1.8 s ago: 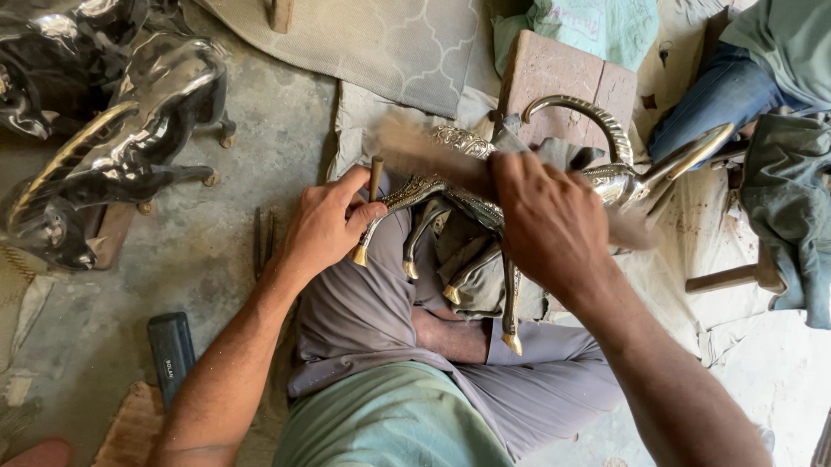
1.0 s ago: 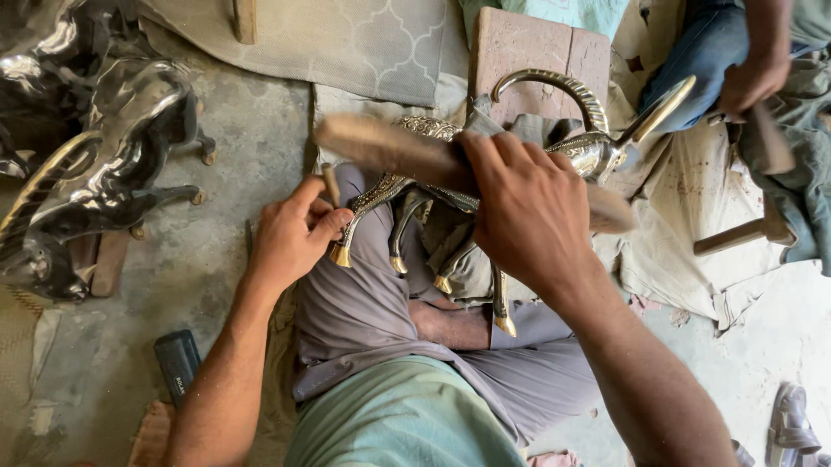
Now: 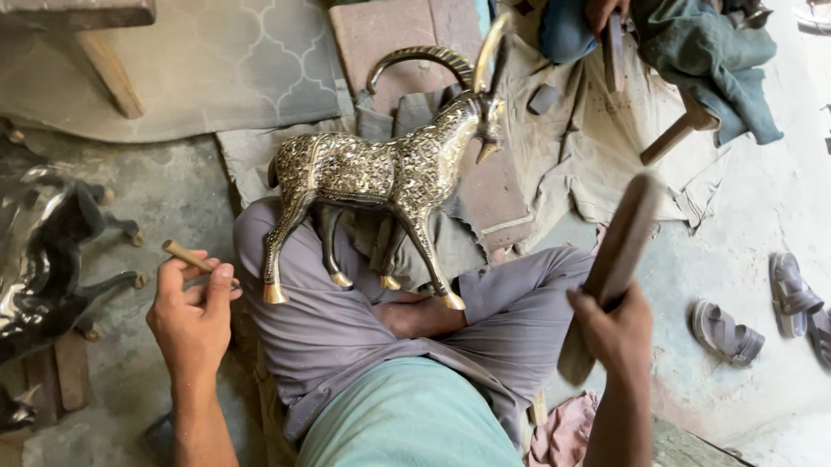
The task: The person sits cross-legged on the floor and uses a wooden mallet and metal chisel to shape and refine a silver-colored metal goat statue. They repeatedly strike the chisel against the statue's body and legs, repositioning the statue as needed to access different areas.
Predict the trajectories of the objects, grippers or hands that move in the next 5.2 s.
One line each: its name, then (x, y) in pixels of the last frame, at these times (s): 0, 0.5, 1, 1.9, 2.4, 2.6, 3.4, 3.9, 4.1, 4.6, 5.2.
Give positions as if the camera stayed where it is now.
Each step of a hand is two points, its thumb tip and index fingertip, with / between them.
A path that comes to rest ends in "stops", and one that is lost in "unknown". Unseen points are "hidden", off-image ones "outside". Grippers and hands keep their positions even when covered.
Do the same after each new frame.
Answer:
engraved silver goat statue: (370, 171) (370, 171) (378, 163) (373, 267) (383, 261) stops
wooden stick mallet: (610, 275) (459, 346) (474, 355) (474, 355) (476, 349) (475, 349) (498, 181) (600, 256) (603, 281) (666, 229) (644, 244)
small metal chisel: (197, 261) (254, 116) (310, 92) (311, 334) (303, 272) (345, 242) (393, 195) (421, 166) (503, 168) (536, 183) (536, 188)
left hand: (225, 265)/(204, 254) (278, 103)/(260, 116) (323, 87)/(307, 102) (321, 349)/(321, 347) (324, 278)/(311, 273) (369, 248)/(350, 241) (401, 250)/(385, 245) (443, 187)/(422, 174) (517, 193)/(511, 159) (537, 206)/(537, 175) (533, 205)/(544, 174)
right hand: (573, 290)/(595, 282) (468, 303)/(487, 270) (441, 219)/(450, 221) (421, 212)/(445, 218) (454, 351)/(475, 322) (456, 355)/(477, 327) (476, 188)/(447, 150) (563, 279)/(591, 284) (569, 306)/(589, 304) (632, 265)/(669, 234) (633, 272)/(655, 235)

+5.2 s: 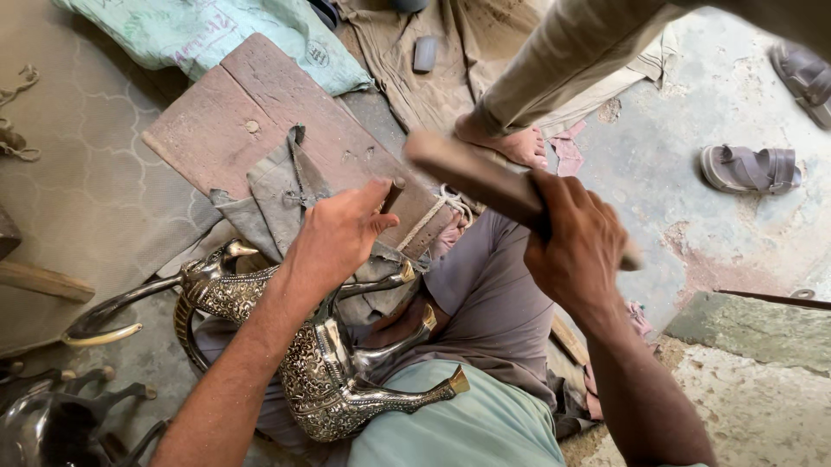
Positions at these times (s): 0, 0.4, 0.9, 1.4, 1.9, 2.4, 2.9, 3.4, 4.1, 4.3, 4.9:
wooden stick mallet: (519, 197) (519, 204) (497, 221) (487, 217) (498, 200) (473, 235) (481, 235) (461, 228) (463, 232) (460, 230) (452, 233)
small metal chisel: (390, 200) (391, 201) (386, 211) (383, 215) (384, 226) (368, 243) (382, 235) (378, 239) (373, 240) (366, 245) (367, 252)
left hand: (398, 216)/(389, 183) (395, 221)/(392, 192) (389, 225)/(387, 194) (392, 230)/(383, 206) (385, 242)/(383, 213) (389, 247)/(382, 229) (378, 248)/(382, 223) (377, 248)/(381, 225) (371, 253)/(377, 224) (378, 252)/(372, 230) (372, 261)/(379, 234)
right hand: (539, 219)/(536, 174) (537, 226)/(530, 180) (513, 236)/(517, 197) (487, 245)/(498, 213) (496, 241)/(496, 200) (486, 249)/(491, 214) (475, 247)/(488, 224) (469, 252)/(472, 217) (470, 250)/(473, 218) (468, 248)/(471, 213) (458, 248)/(465, 216)

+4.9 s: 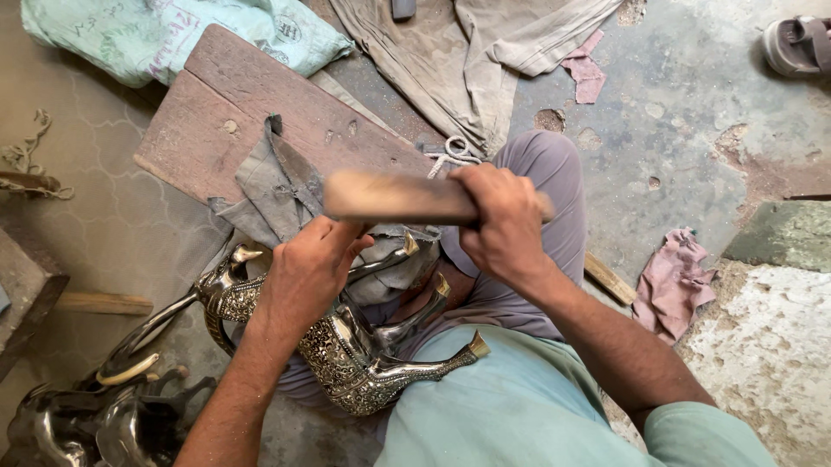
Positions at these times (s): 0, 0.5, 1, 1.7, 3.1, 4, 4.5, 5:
wooden stick mallet: (435, 201) (475, 155) (457, 203) (482, 186) (459, 200) (447, 194) (468, 193) (503, 223)
small metal chisel: (361, 233) (360, 222) (352, 235) (353, 232) (342, 243) (339, 248) (342, 253) (305, 254)
left hand: (369, 241)/(370, 213) (365, 236)/(356, 210) (360, 244)/(353, 224) (360, 244)/(347, 218) (352, 256)/(337, 229) (349, 260)/(335, 233) (352, 265)/(335, 239) (328, 262)/(304, 236)
right hand: (456, 211)/(457, 175) (462, 213)/(462, 185) (480, 212)/(475, 171) (479, 215)/(478, 178) (485, 217)/(471, 182) (468, 217)/(469, 189) (471, 243)/(459, 200) (508, 255)/(514, 211)

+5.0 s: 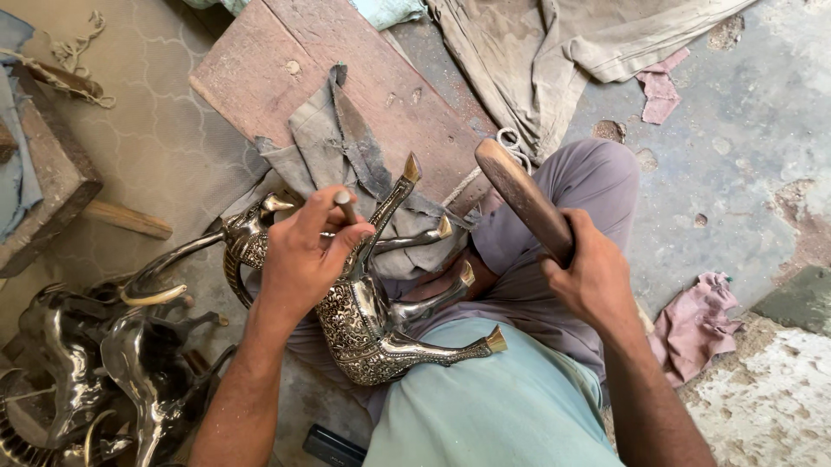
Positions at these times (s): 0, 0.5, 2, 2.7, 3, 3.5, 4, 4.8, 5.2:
wooden stick mallet: (548, 223) (509, 210) (491, 214) (495, 226) (485, 217) (485, 224) (496, 225) (484, 218) (477, 217)
small metal chisel: (349, 213) (386, 219) (380, 233) (381, 238) (375, 235) (365, 240) (363, 249) hidden hidden
left hand: (371, 225)/(352, 194) (390, 234)/(387, 201) (384, 245)/(377, 215) (377, 251)/(380, 222) (373, 250)/(372, 220) (370, 254)/(363, 224) (371, 256)/(365, 232) (358, 268)/(356, 256) (371, 266)/(363, 240)
right hand: (546, 257)/(562, 213) (521, 256)/(522, 207) (516, 241)/(504, 196) (513, 247)/(509, 203) (512, 250)/(503, 206) (501, 247)/(505, 204) (508, 234)/(496, 195) (505, 228)/(483, 182) (504, 230)/(487, 187)

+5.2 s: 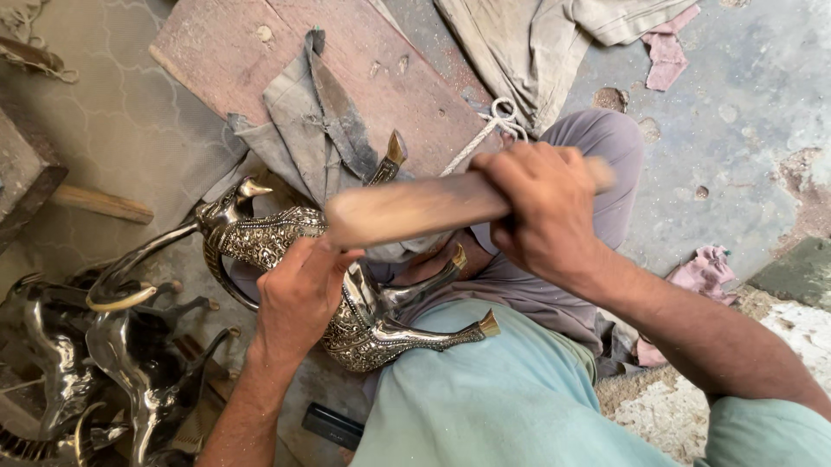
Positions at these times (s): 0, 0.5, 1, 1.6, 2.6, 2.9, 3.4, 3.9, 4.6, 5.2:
wooden stick mallet: (467, 198) (446, 186) (458, 201) (460, 209) (564, 154) (621, 143) (558, 91) (508, 83) (520, 84) (539, 108)
small metal chisel: hidden (337, 242) hidden hidden (274, 215) (352, 141) (380, 144) (378, 143) (383, 142) (378, 149)
left hand: (357, 252)/(347, 225) (352, 251)/(336, 217) (345, 255)/(329, 238) (339, 273)/(326, 261) (305, 216)/(287, 213) (376, 152)/(355, 124) (401, 154)/(378, 129) (400, 157)/(374, 128) (400, 163)/(379, 134) (395, 170)/(375, 143)
right hand: (496, 211)/(477, 166) (489, 191)/(467, 165) (482, 210)/(462, 170) (467, 212)/(444, 178) (546, 208)/(563, 163) (579, 208)/(608, 154) (556, 70)/(522, 15) (565, 98)/(532, 35) (573, 111)/(539, 38) (572, 114)/(536, 60)

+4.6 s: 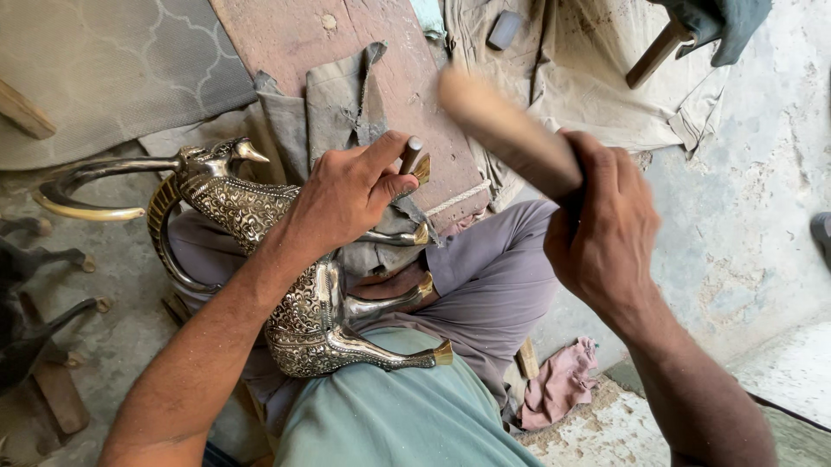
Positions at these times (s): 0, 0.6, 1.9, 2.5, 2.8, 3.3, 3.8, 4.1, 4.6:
wooden stick mallet: (545, 158) (547, 182) (531, 163) (504, 174) (518, 198) (502, 196) (485, 191) (492, 213) (486, 212)
small metal chisel: (409, 160) (403, 163) (372, 183) (365, 190) (361, 195) (355, 199) (346, 207) (336, 218) (333, 224)
left hand: (418, 183)/(406, 151) (412, 188)/(401, 158) (385, 201)/(372, 169) (377, 210)/(363, 175) (375, 214)/(358, 178) (367, 218)/(356, 183) (357, 226)/(344, 190) (351, 226)/(331, 207) (350, 234)/(335, 206)
right hand: (575, 193)/(574, 132) (568, 195)/(560, 146) (538, 200)/(540, 136) (542, 210)/(527, 155) (537, 214)/(522, 159) (523, 213)/(509, 165) (511, 218)/(505, 169) (509, 216)/(493, 166) (500, 221)/(496, 169)

